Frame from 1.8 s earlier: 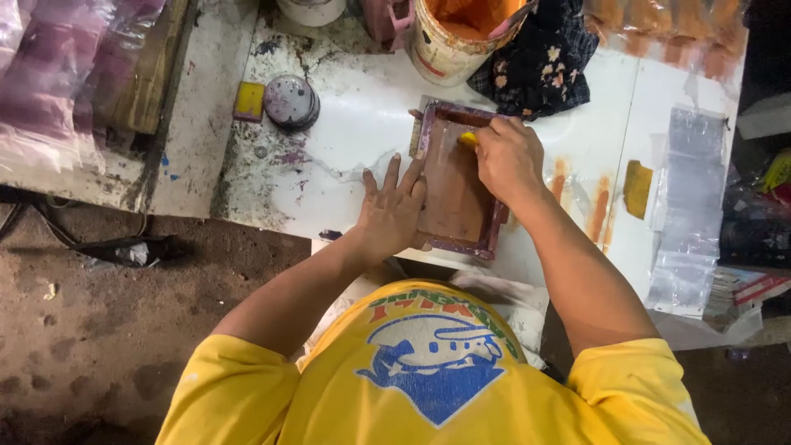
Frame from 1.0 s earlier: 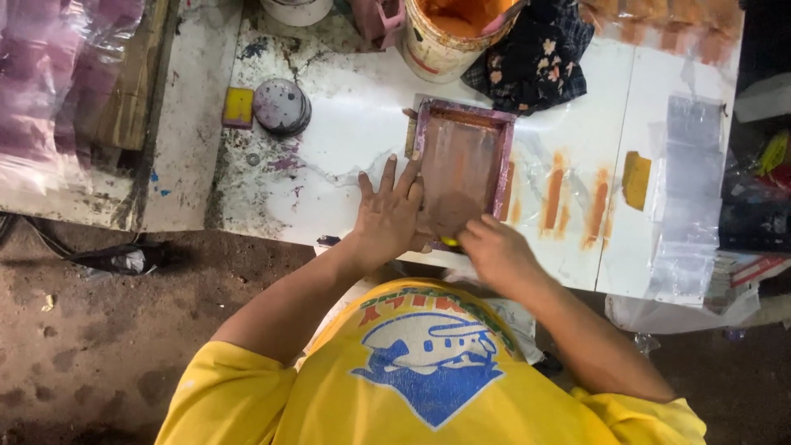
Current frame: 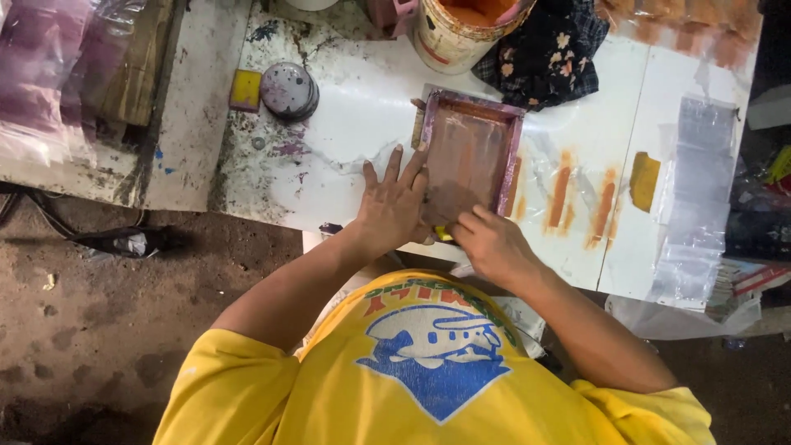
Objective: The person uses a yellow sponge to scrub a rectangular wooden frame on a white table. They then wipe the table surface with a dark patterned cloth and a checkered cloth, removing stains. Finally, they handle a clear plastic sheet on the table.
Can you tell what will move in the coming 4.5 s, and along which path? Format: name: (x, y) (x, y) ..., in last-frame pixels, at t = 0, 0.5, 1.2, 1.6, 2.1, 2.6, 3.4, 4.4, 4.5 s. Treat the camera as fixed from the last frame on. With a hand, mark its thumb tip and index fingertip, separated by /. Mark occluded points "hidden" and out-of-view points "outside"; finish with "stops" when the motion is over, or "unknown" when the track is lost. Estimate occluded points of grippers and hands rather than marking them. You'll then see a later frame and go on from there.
small yellow squeegee sponge: (444, 232) (470, 130) (472, 111) (458, 183) (466, 193) (469, 132) (433, 177) (436, 154) (432, 179)
left hand: (430, 236)/(424, 173) (435, 235)/(423, 173) (436, 235)/(423, 174) (431, 236)/(423, 175) (428, 242)/(423, 174) (433, 237)/(422, 174) (429, 243)/(425, 153) stops
right hand: (458, 238)/(458, 238) (477, 139)/(481, 133) (482, 119)/(480, 114) (466, 186)/(469, 190) (473, 209)/(472, 206) (475, 141)/(476, 137) (439, 182)/(442, 184) (443, 158)/(445, 162) (440, 181)/(440, 185)

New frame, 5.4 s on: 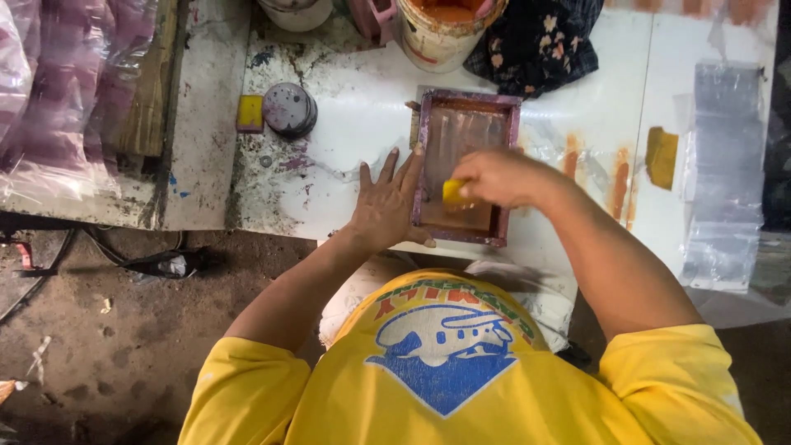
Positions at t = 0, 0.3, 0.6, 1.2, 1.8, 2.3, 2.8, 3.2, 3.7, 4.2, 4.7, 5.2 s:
small yellow squeegee sponge: (456, 192) (464, 112) (454, 123) (447, 223) (472, 116) (462, 227) (491, 123) (480, 152) (471, 224) (470, 114) (460, 210) (464, 212)
right hand: (463, 196)/(454, 192) (469, 118)/(471, 112) (460, 126)/(469, 129) (454, 223)/(455, 225) (479, 122)/(481, 117) (473, 235)/(469, 230) (496, 128)/(498, 122) (489, 155)/(493, 161) (481, 232)/(482, 232) (478, 122)/(479, 116) (469, 214)/(469, 214) (469, 210)/(474, 210)

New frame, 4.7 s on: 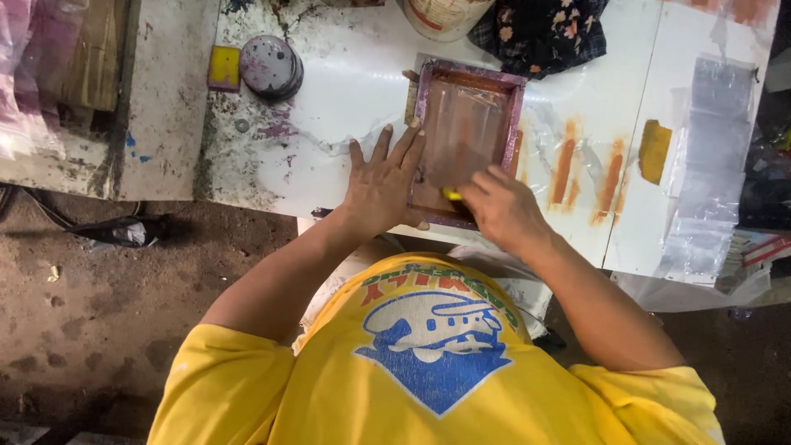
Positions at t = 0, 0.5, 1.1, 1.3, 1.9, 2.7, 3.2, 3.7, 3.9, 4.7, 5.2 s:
small yellow squeegee sponge: (454, 194) (460, 196) (474, 96) (474, 107) (470, 88) (473, 97) (461, 169) (447, 139) (454, 178) (456, 185) (444, 137)
right hand: (463, 199)/(463, 198) (465, 195)/(469, 194) (476, 113)/(481, 107) (478, 117)/(486, 112) (485, 90)/(478, 89) (481, 107)/(485, 101) (473, 180)/(476, 181) (452, 139)/(455, 140) (462, 178)/(462, 175) (466, 194)/(464, 192) (444, 140)/(448, 138)

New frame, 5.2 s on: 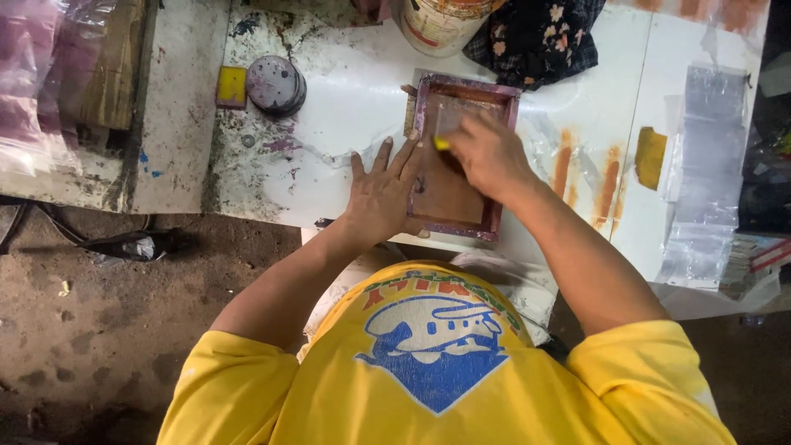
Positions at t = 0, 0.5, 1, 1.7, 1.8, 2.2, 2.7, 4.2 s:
small yellow squeegee sponge: (442, 145) (465, 159) (453, 182) (452, 142) (451, 175) (477, 128) (438, 135) (470, 108)
right hand: (443, 147)/(447, 146) (474, 163)/(475, 158) (457, 192)/(456, 185) (454, 144)/(460, 145) (457, 179)/(460, 182) (482, 137)/(483, 135) (440, 140)/(442, 135) (479, 118)/(479, 112)

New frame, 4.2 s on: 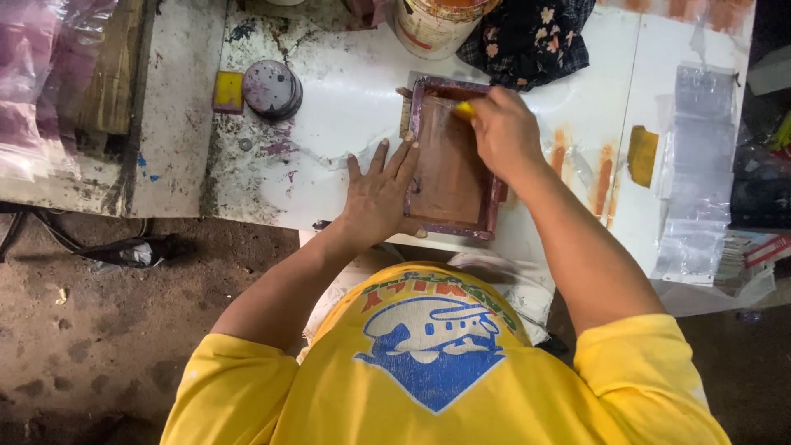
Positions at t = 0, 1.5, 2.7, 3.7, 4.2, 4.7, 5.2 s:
small yellow squeegee sponge: (465, 110) (450, 210) (458, 97) (454, 145) (444, 215) (451, 218) (451, 218)
left hand: (421, 233)/(416, 147) (423, 234)/(416, 146) (423, 234)/(417, 148) (421, 236)/(416, 148) (426, 236)/(417, 150) (412, 177)/(393, 135) (422, 159)/(398, 156)
right hand: (474, 119)/(473, 114) (454, 208)/(454, 206) (463, 107)/(466, 99) (459, 152)/(460, 150) (448, 228)/(453, 222) (662, 213)/(671, 190) (660, 208)/(679, 171)

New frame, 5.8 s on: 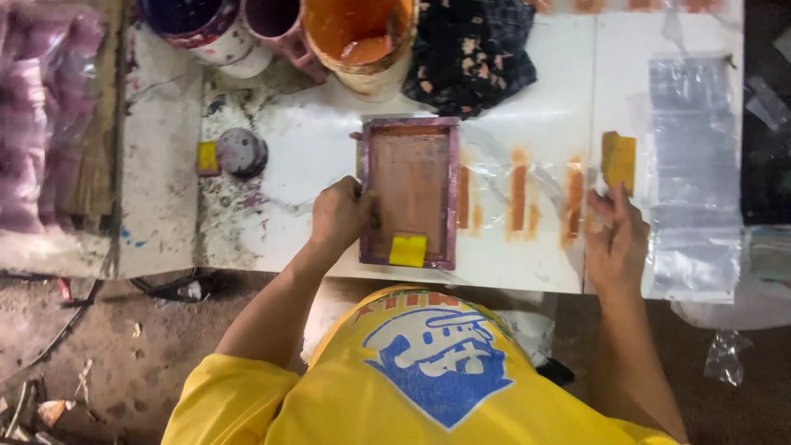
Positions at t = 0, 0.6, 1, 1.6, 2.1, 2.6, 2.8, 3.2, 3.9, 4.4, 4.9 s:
small yellow squeegee sponge: (408, 250) (304, 245) (270, 225) (269, 223) (268, 224) (268, 224) (268, 224) (268, 224) (268, 224) (268, 224) hidden
purple-stained wooden screen frame: (409, 193) (303, 178) (261, 165) stops
clear plastic sheet with orange stripes: (491, 198) (491, 198) (491, 198) (491, 198) (491, 198) (489, 200) (491, 202) (487, 205) (592, 125) (645, 47) outside
left hand: (365, 196)/(357, 204) (257, 184)/(263, 195) (216, 171)/(207, 179) (224, 165)/(200, 152) (382, 186)/(375, 170) (388, 179)/(384, 174) (389, 179)/(383, 174) (385, 177)/(383, 177) (446, 81)/(437, 81) (509, 15)/(517, 16) outside
right hand: (598, 219)/(620, 184) (597, 218)/(617, 188) (618, 225)/(638, 191) (613, 216)/(621, 199) (601, 213)/(608, 202) (590, 208)/(593, 204) (590, 208)/(595, 208) (592, 209)/(594, 215) (728, 142)/(727, 138) (760, 71)/(759, 69) outside

